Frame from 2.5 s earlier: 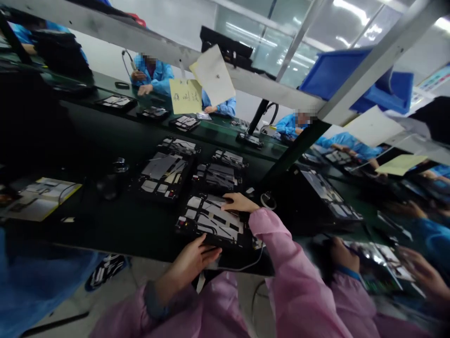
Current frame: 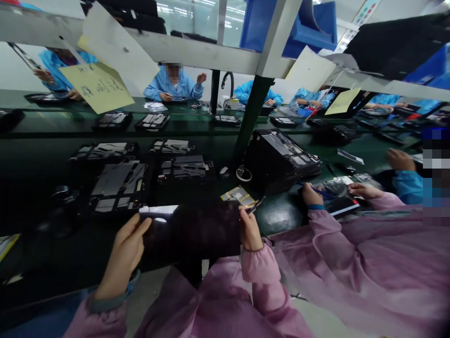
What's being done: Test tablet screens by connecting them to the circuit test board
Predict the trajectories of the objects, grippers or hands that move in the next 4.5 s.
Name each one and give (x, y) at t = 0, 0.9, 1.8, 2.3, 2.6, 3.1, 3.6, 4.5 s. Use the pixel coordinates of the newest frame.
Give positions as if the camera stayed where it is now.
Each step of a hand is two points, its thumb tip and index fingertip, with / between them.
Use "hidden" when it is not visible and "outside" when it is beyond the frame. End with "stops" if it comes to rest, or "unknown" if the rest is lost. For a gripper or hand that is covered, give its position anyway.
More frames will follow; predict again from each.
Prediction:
black tablet screen: (191, 230) (187, 227) (185, 215) stops
right hand: (241, 207)/(231, 209) (221, 211)/(214, 206) (240, 197)/(235, 194) unknown

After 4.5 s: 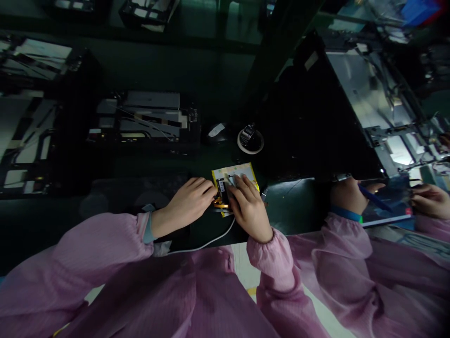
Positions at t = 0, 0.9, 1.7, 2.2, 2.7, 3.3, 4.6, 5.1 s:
left hand: (211, 196)/(213, 196) (212, 197)/(213, 197) (228, 250)/(232, 252) (221, 231)/(221, 228) stops
right hand: (233, 197)/(226, 185) (229, 205)/(218, 197) (245, 224)/(238, 220) (227, 230)/(223, 229) (229, 230)/(224, 230) (229, 229)/(225, 229) (229, 228)/(225, 230) (230, 226)/(227, 228)

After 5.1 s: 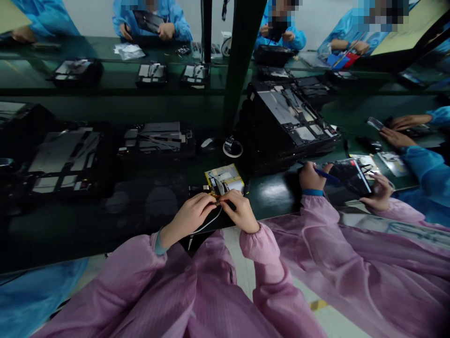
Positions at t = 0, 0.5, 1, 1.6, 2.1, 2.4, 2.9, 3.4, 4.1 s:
black tablet screen: (146, 206) (146, 206) (146, 206) (146, 206) (146, 206) (146, 206) (150, 203) (155, 206) (158, 198)
left hand: (215, 205)/(216, 206) (213, 205)/(214, 207) (213, 204)/(212, 208) (212, 203)/(212, 207) (212, 203)/(214, 207) (211, 205)/(212, 209) (156, 206)/(156, 192) (110, 204)/(107, 195) (99, 198)/(101, 185)
right hand: (221, 201)/(219, 204) (220, 201)/(217, 204) (218, 203)/(216, 206) (218, 202)/(216, 206) (217, 203)/(215, 206) (225, 193)/(219, 193) (227, 175)/(221, 173) (236, 176)/(227, 172) (209, 213)/(208, 212)

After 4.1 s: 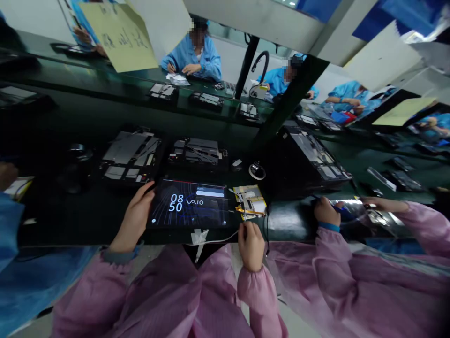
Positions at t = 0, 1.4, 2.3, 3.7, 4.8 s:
black tablet screen: (190, 204) hidden (195, 196) (200, 194) (204, 195)
right hand: (241, 225)/(238, 224) (249, 242)/(244, 239) (247, 264)/(243, 258) (233, 186)/(230, 190) unknown

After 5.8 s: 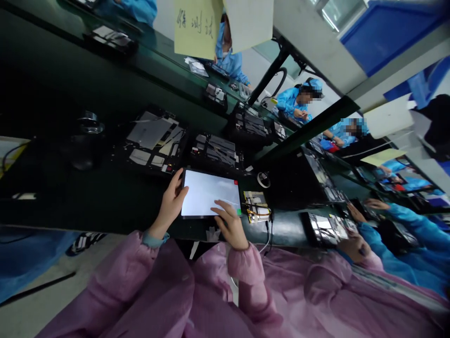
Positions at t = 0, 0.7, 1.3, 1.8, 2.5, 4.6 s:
stack of tablet screens: (252, 127) (252, 127) (246, 122) (241, 118) (234, 114) hidden
left hand: (188, 187)/(182, 170) (193, 210)/(196, 187) (231, 133)/(226, 120) (221, 125)/(217, 115) (217, 111)/(213, 111) (169, 187)/(159, 179)
right hand: (219, 214)/(213, 206) (271, 200)/(265, 192) (262, 129)/(261, 131) (256, 126)/(254, 131) (256, 121)/(248, 124) unknown

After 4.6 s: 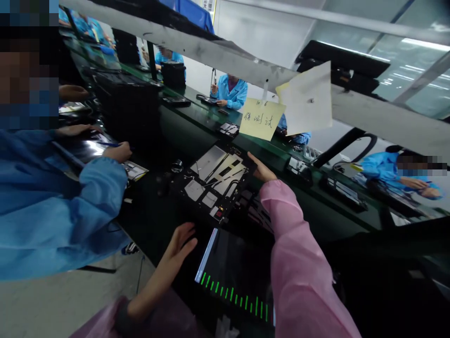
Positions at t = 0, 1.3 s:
left hand: (196, 238)/(192, 225) (202, 258)/(203, 239)

